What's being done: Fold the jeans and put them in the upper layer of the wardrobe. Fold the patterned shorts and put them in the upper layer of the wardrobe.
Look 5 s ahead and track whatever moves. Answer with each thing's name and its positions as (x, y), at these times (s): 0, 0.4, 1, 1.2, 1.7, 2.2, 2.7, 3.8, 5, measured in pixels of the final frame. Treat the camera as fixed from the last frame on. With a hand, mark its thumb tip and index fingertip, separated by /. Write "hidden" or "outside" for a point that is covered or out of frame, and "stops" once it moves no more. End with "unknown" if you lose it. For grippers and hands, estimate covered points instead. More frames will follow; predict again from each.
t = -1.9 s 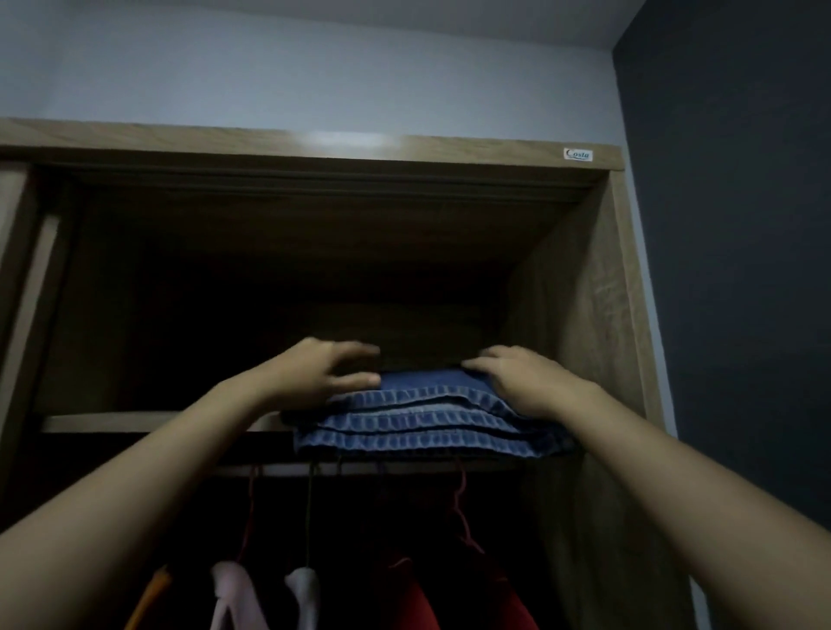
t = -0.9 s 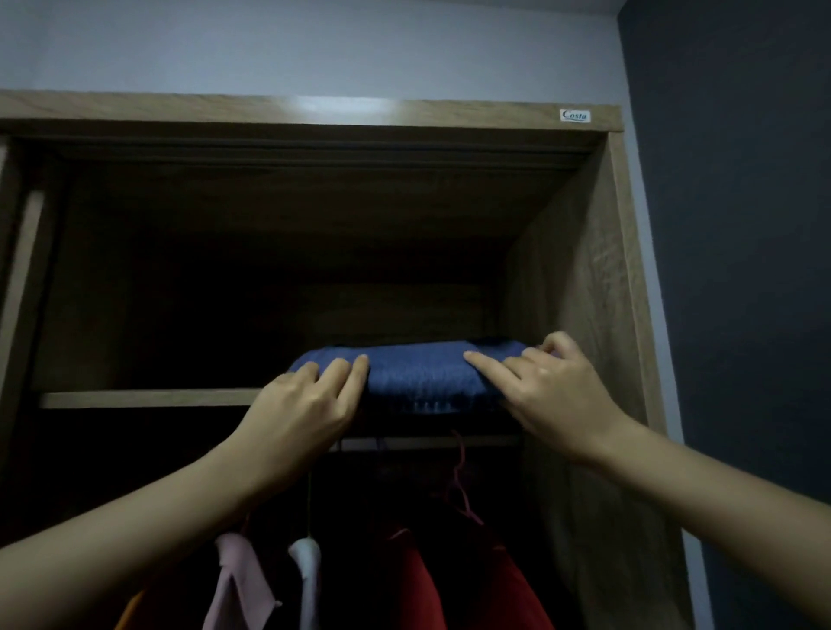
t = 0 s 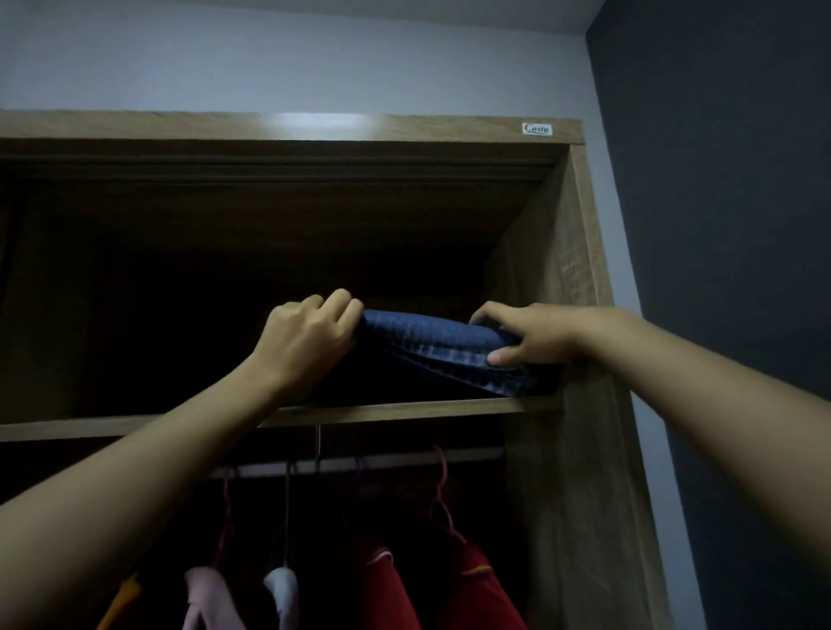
blue jeans: (428, 351) (423, 354) (414, 377) (407, 379) (412, 376) (414, 381) (401, 385) hidden hidden
left hand: (350, 325)/(338, 316) (352, 351)/(350, 338) (344, 389)/(369, 338) (326, 394)/(346, 348) (298, 397)/(327, 362) (290, 397)/(338, 356) (298, 443)/(297, 364) unknown
right hand: (486, 361)/(469, 321) (483, 341)/(479, 317) (487, 379)/(471, 350) (510, 383)/(491, 356) (508, 359)/(491, 342) (523, 374)/(499, 356) (519, 400)/(506, 348) unknown

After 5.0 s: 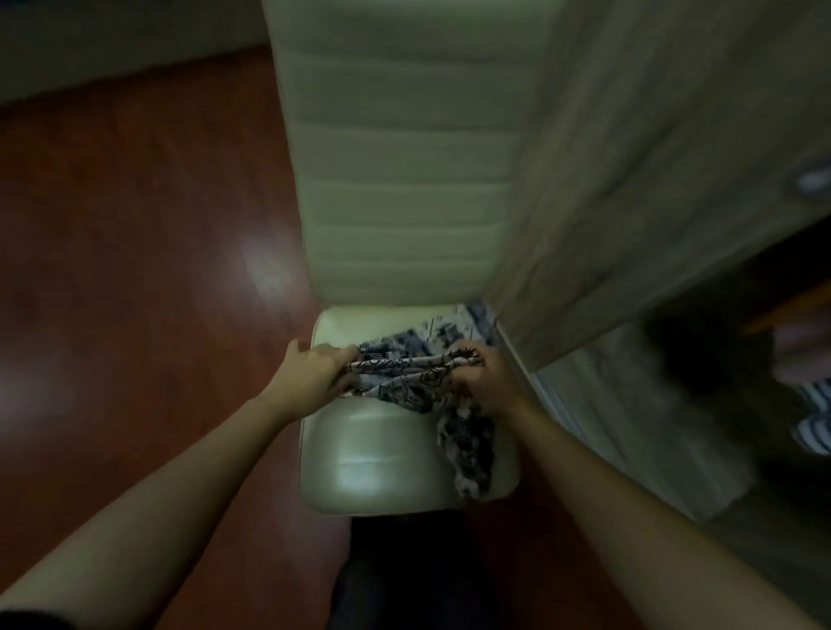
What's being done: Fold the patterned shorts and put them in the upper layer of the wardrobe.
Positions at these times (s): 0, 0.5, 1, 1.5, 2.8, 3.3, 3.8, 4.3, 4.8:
black and white patterned shorts: (422, 383) (515, 346) hidden (769, 1) hidden hidden (695, 29) (322, 312) (368, 368)

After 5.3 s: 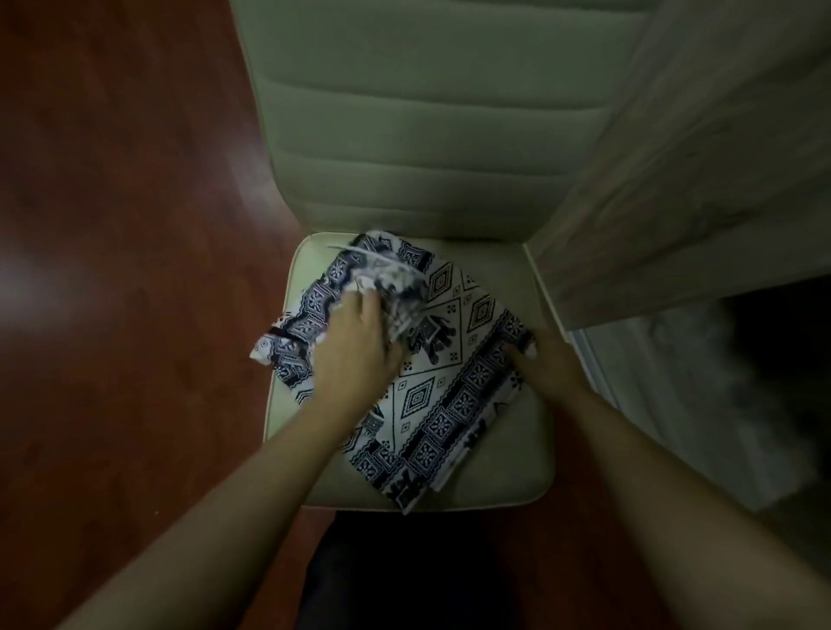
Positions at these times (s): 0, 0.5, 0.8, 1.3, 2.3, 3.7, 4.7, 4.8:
left hand: (401, 332)/(374, 294) (412, 317)/(398, 294) (359, 322)/(325, 296) (408, 343)/(428, 324) (302, 329)/(295, 347) (379, 354)/(330, 357) unknown
right hand: (503, 344)/(511, 337) (524, 346)/(554, 326) (481, 393)/(481, 354) (543, 335)/(485, 340) (537, 325)/(540, 331) (471, 373)/(494, 363) unknown

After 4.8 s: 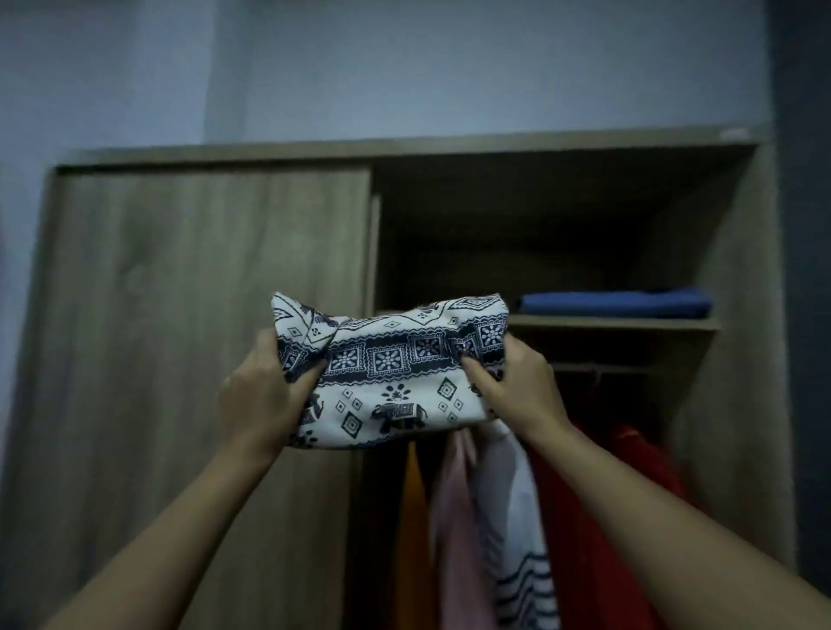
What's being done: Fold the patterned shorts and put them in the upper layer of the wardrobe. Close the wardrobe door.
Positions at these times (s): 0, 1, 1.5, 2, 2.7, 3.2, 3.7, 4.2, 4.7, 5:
black and white patterned shorts: (390, 372) (608, 260) (614, 283) (623, 285) (630, 291) hidden hidden hidden hidden hidden
wooden sliding wardrobe door: (188, 403) (188, 403) (188, 403) (188, 403) (188, 403) (188, 403) (245, 515) (281, 508) (422, 503) (538, 506)
left hand: (326, 360)/(283, 348) (558, 244)/(529, 234) (578, 263)/(575, 259) (601, 282)/(595, 267) (548, 338)/(530, 304) (364, 501)/(344, 462) (341, 536)/(333, 494) (368, 546)/(371, 504) (506, 565)/(512, 524) (610, 579)/(614, 535)
right hand: (465, 359)/(479, 350) (665, 242)/(688, 229) (638, 257)/(638, 244) (678, 290)/(663, 279) (582, 356)/(592, 310) outside/(385, 572) outside outside outside outside

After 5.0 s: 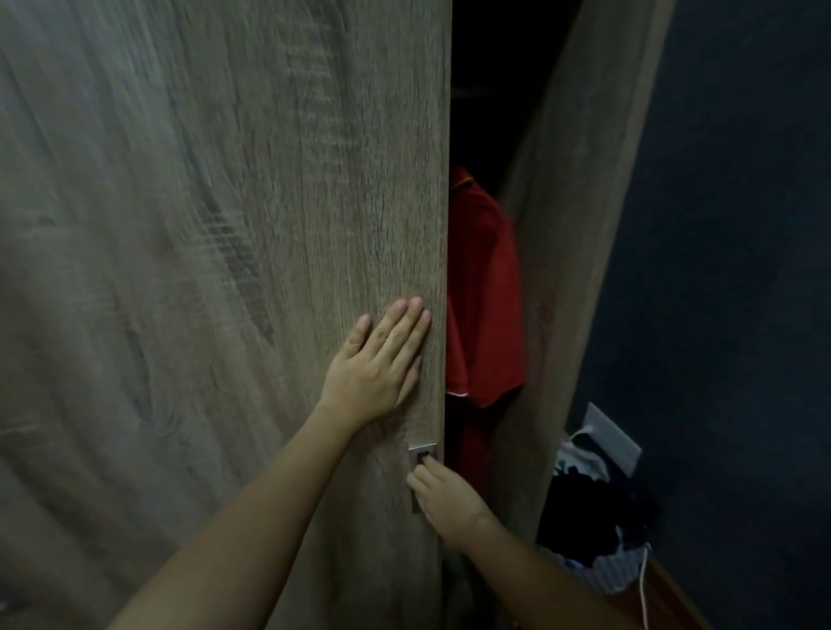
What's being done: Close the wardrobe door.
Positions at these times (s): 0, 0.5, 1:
wooden sliding wardrobe door: (234, 312) (381, 308) (384, 331)
left hand: (419, 354)/(423, 308) (532, 338)/(544, 292) (543, 352)/(547, 301)
right hand: (426, 510)/(413, 481) (524, 480)/(503, 454) (532, 479)/(513, 455)

